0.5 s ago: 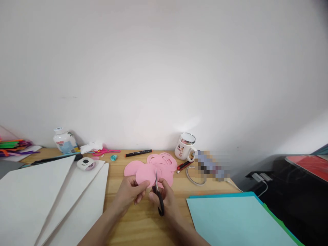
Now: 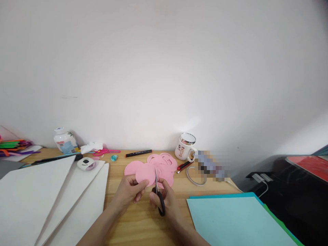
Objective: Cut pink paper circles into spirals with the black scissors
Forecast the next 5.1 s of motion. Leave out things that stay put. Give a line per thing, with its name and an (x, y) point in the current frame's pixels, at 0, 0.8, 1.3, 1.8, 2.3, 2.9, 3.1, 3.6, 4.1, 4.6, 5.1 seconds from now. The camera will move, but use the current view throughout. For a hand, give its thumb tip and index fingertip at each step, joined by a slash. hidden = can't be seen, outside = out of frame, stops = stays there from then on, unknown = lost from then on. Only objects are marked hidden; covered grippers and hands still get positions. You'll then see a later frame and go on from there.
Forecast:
left hand: (150, 181)/(142, 191) (150, 180)/(143, 190) (150, 180)/(141, 190) (150, 180)/(140, 189) (147, 175)/(142, 186) (151, 181)/(143, 191) stops
right hand: (149, 193)/(153, 184) (148, 196)/(153, 186) (149, 195)/(153, 185) (149, 194)/(153, 185) (148, 195)/(153, 186) (146, 202)/(152, 187) (146, 201)/(151, 187) (147, 197)/(153, 187) (147, 200)/(152, 187) (147, 200)/(152, 187) (147, 196)/(153, 187)

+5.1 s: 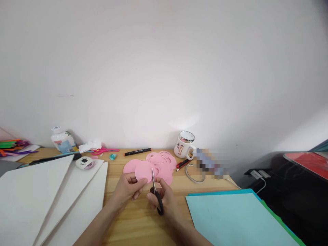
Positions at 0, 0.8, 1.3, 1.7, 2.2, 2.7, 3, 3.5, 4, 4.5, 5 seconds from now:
left hand: (149, 180)/(140, 189) (150, 181)/(142, 190) (149, 180)/(141, 190) (149, 179)/(140, 187) (146, 175)/(144, 181) (151, 180)/(145, 189) (151, 181)/(145, 190) (151, 181)/(145, 189) (149, 179)/(144, 188) (149, 179)/(143, 188) (151, 181)/(146, 190)

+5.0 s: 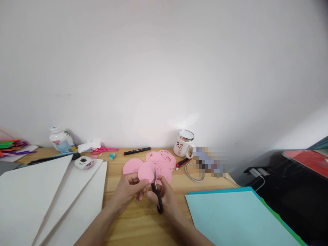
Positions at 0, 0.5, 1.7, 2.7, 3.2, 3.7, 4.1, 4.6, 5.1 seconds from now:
left hand: (150, 180)/(145, 190) (148, 178)/(142, 187) (150, 180)/(144, 190) (146, 174)/(140, 184) (150, 178)/(145, 189) (152, 180)/(146, 190) (150, 179)/(144, 188) (146, 173)/(141, 186) (149, 176)/(147, 191)
right hand: (147, 195)/(152, 182) (146, 192)/(153, 183) (147, 197)/(152, 182) (146, 194)/(153, 184) (143, 199)/(149, 186) (147, 198)/(152, 186) (146, 197)/(152, 184) (146, 197)/(152, 184) (143, 204)/(150, 188)

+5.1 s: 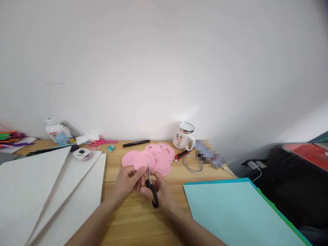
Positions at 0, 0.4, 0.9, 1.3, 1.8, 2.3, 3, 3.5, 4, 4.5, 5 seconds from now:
left hand: (147, 167)/(144, 181) (149, 169)/(143, 186) (148, 169)/(145, 183) (147, 168)/(146, 179) (146, 167)/(143, 180) (147, 169)/(140, 186) (142, 166)/(138, 180) (148, 172)/(139, 186) (146, 171)/(140, 183) (143, 166)/(138, 180) (147, 170)/(142, 182)

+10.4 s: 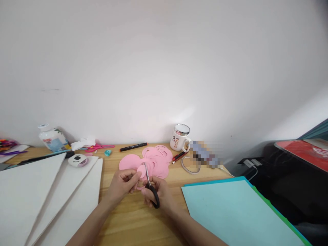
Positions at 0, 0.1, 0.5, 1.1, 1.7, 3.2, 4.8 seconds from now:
black scissors: (151, 187) (150, 185) (166, 173) (158, 175) (164, 173) (151, 189) (162, 173)
pink paper circle: (143, 171) (143, 172) (145, 184) (146, 184) (146, 172) (134, 182) (132, 191)
left hand: (142, 173)/(134, 188) (141, 173)/(134, 188) (143, 191)/(137, 195) (143, 176)/(136, 180) (138, 172)/(135, 171) (137, 172)/(135, 179) (134, 163)/(138, 168)
right hand: (139, 192)/(144, 187) (140, 190)/(145, 186) (158, 169)/(161, 168) (152, 176)/(154, 173) (154, 172)/(160, 169) (142, 199)/(147, 196) (149, 178)/(156, 171)

